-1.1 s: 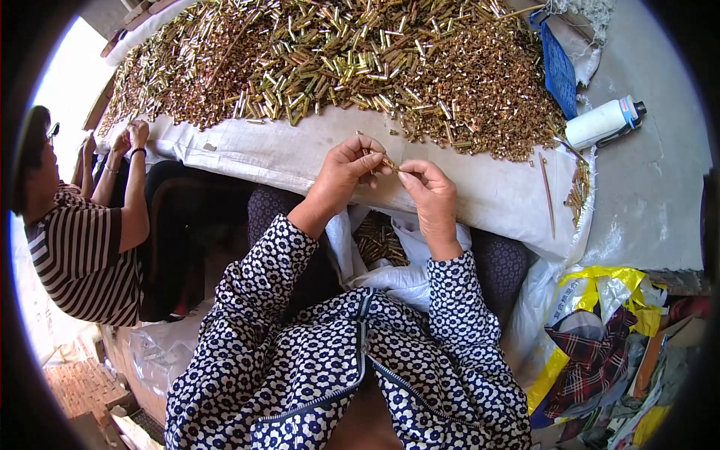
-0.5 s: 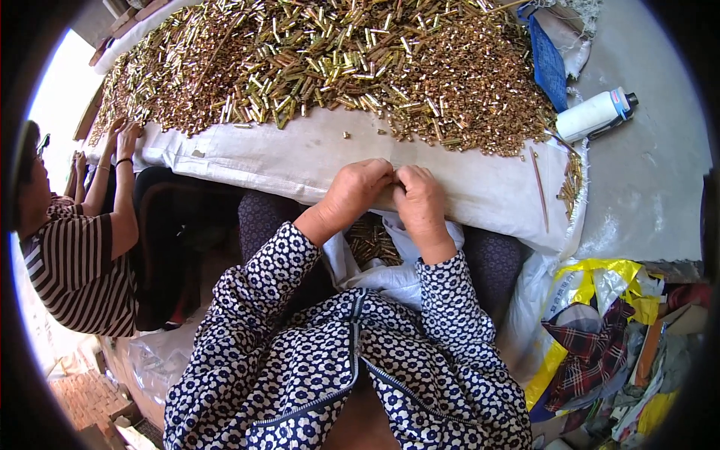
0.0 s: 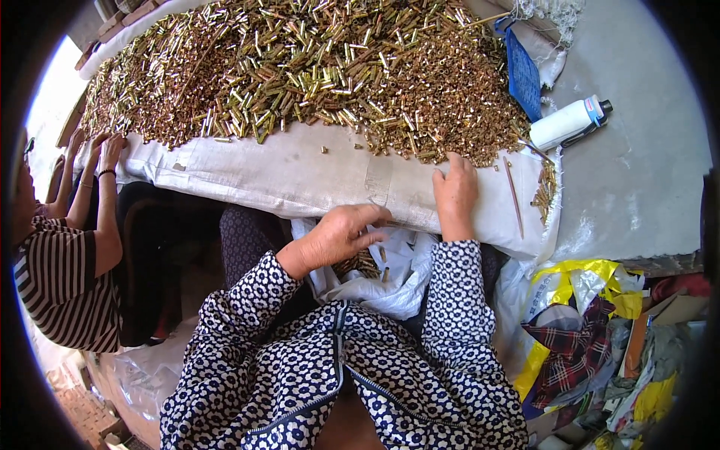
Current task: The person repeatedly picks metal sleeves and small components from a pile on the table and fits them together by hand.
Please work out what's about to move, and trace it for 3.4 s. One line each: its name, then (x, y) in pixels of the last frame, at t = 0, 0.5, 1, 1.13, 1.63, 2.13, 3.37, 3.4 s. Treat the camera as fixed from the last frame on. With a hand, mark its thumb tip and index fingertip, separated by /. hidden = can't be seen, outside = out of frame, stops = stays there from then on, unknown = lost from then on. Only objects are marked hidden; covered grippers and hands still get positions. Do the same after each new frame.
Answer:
left hand: (382, 232)/(384, 217) (348, 161)/(350, 149) (353, 156)/(355, 149) (351, 138)/(349, 132) (331, 164)/(331, 149) (327, 166)/(330, 164) (333, 173)/(337, 170) (334, 173)/(338, 171)
right hand: (436, 170)/(449, 156) (380, 136)/(379, 121) (386, 162)/(386, 153) (386, 159)/(385, 153) (388, 158)/(388, 155) (363, 183)/(363, 175) (360, 186)/(357, 180) (360, 186)/(357, 180)

